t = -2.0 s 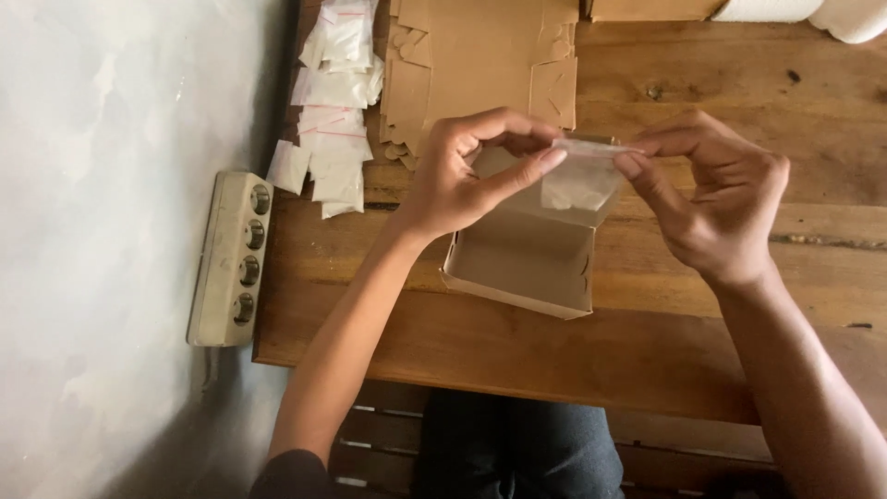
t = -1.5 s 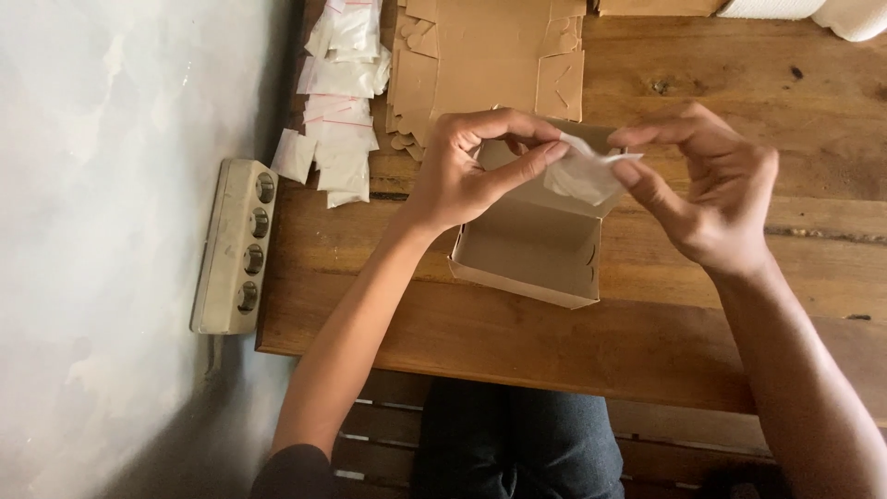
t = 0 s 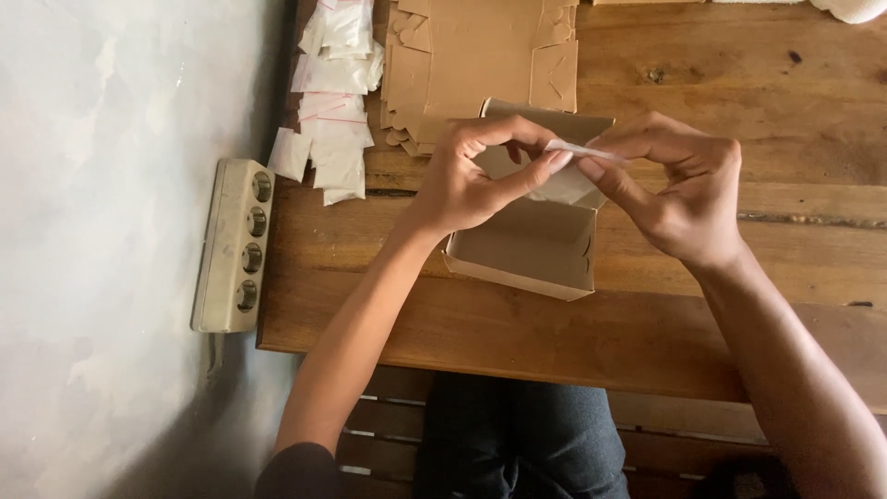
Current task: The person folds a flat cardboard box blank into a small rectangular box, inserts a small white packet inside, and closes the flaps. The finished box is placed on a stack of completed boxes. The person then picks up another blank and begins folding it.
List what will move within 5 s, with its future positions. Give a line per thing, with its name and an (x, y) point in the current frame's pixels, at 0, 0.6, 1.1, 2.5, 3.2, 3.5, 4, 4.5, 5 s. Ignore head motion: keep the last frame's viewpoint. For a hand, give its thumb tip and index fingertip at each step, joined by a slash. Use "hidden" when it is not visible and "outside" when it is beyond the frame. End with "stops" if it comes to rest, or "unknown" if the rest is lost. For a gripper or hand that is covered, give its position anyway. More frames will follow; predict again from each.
small white packet: (571, 172) (578, 170) (557, 200) (477, 268) (460, 275) (460, 275) (460, 275) hidden hidden
folded cardboard box: (527, 219) (527, 219) (527, 219) (526, 218) (526, 229) (521, 231) (496, 236) (468, 255) (465, 255)
left hand: (557, 166)/(563, 160) (559, 169)/(565, 164) (495, 265)/(449, 192) (499, 322)/(447, 219) (480, 302)/(440, 218) (484, 322)/(375, 278) (527, 343)/(426, 300) (518, 325)/(442, 272) (515, 318)/(438, 273)
right hand: (583, 161)/(588, 148) (588, 164)/(590, 143) (581, 186)/(572, 183) (507, 291)/(473, 277) (627, 140)/(607, 135) (616, 170)/(587, 144) (560, 275)/(553, 173) (534, 316)/(504, 227) (531, 322)/(495, 243)

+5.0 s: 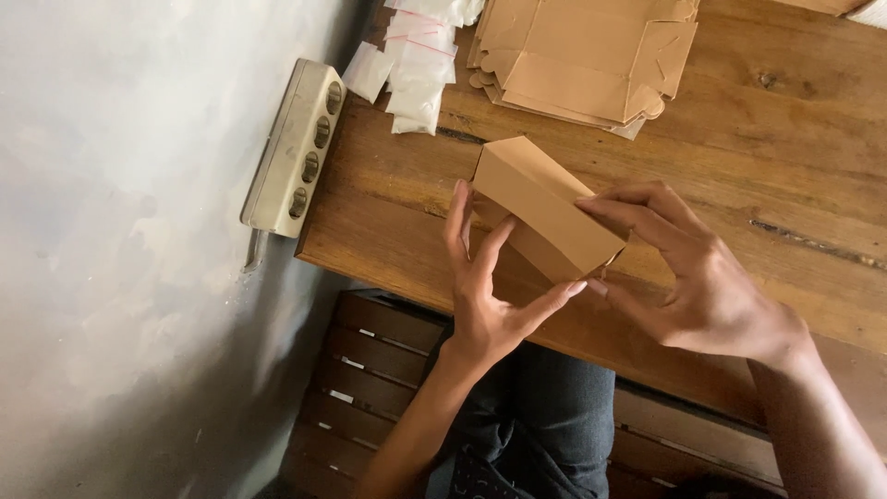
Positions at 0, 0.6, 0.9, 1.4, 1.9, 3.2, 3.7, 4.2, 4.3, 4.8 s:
folded cardboard box: (545, 209) (563, 203) (573, 196) (589, 209) (849, 96) outside stops
flat cardboard box blank: (585, 49) (585, 49) (585, 49) (585, 49) (585, 49) (585, 49) (585, 49) (585, 49) (585, 49) outside
left hand: (577, 284)/(518, 218) (555, 286)/(475, 202) (577, 276)/(539, 157) (558, 273)/(543, 173) (577, 269)/(569, 177) (537, 223)/(543, 191) (579, 239)/(572, 168) (573, 233)/(562, 172) (570, 235)/(558, 174) (561, 243)/(549, 177)
right hand: (592, 290)/(582, 203) (592, 304)/(595, 187) (553, 271)/(610, 153) (595, 268)/(613, 182) (840, 174)/outside outside (706, 20)/outside (570, 109)/(561, 62) (568, 110)/(561, 64) (618, 21)/(598, 9)

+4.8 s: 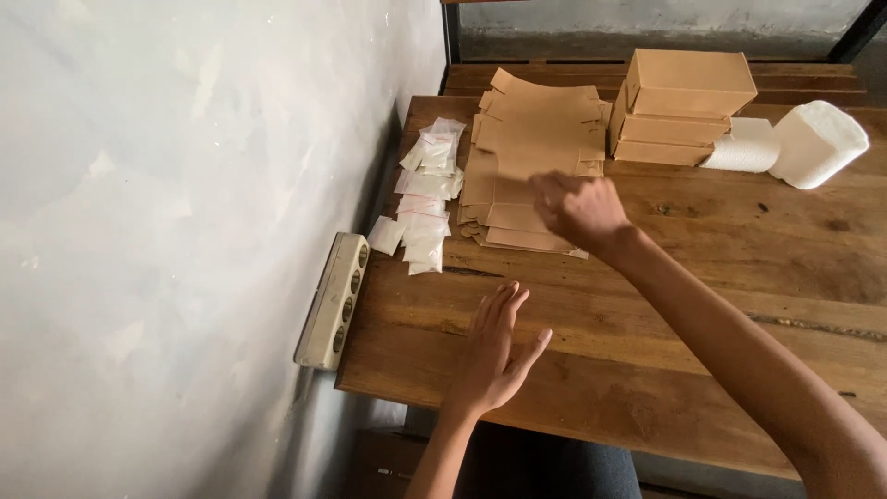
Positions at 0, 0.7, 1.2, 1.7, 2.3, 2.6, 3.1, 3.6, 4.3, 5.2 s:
flat cardboard box blank: (538, 150) (627, 213) (569, 287) (570, 330) (583, 334) (589, 332) (590, 335) (595, 332) (561, 336) (563, 337)
left hand: (546, 334)/(527, 289) (577, 373)/(549, 323) (545, 263)/(526, 254) (595, 279)/(612, 226) (614, 363)/(624, 301) (555, 254)/(560, 216) (548, 247)/(549, 213) (627, 361)/(644, 285) (643, 396)/(662, 307) (634, 409)/(647, 308)
right hand: (547, 187)/(533, 182) (767, 294)/(774, 329) (725, 392)/(715, 365) (671, 322)/(671, 301) (695, 356)/(698, 341) (701, 352)/(696, 345) (698, 352)/(698, 343) (707, 361)/(712, 345) (639, 390)/(648, 360) (667, 402)/(713, 359)

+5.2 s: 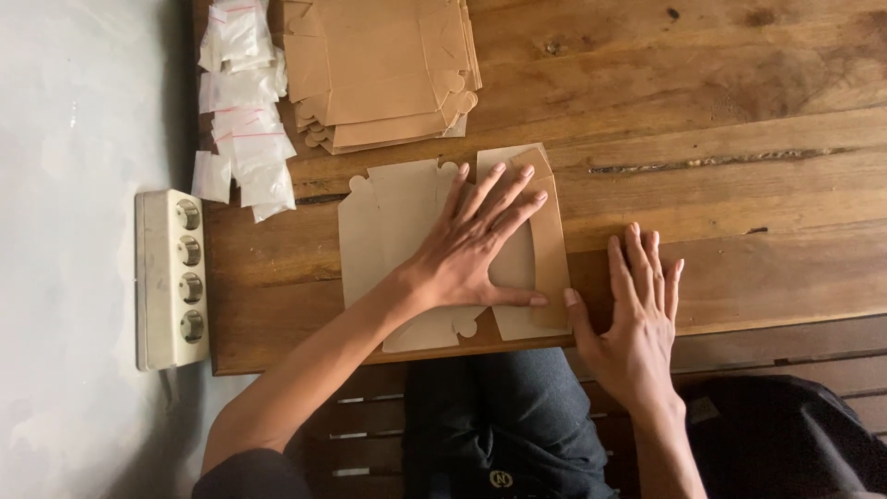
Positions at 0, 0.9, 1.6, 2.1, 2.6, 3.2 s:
left hand: (541, 310)/(541, 192) (536, 315)/(538, 195) (540, 280)/(523, 209) stops
right hand: (572, 296)/(617, 236) (552, 234)/(590, 180) (547, 258)/(587, 199) (547, 240)/(585, 184) (547, 224)/(579, 168) (551, 272)/(584, 215)

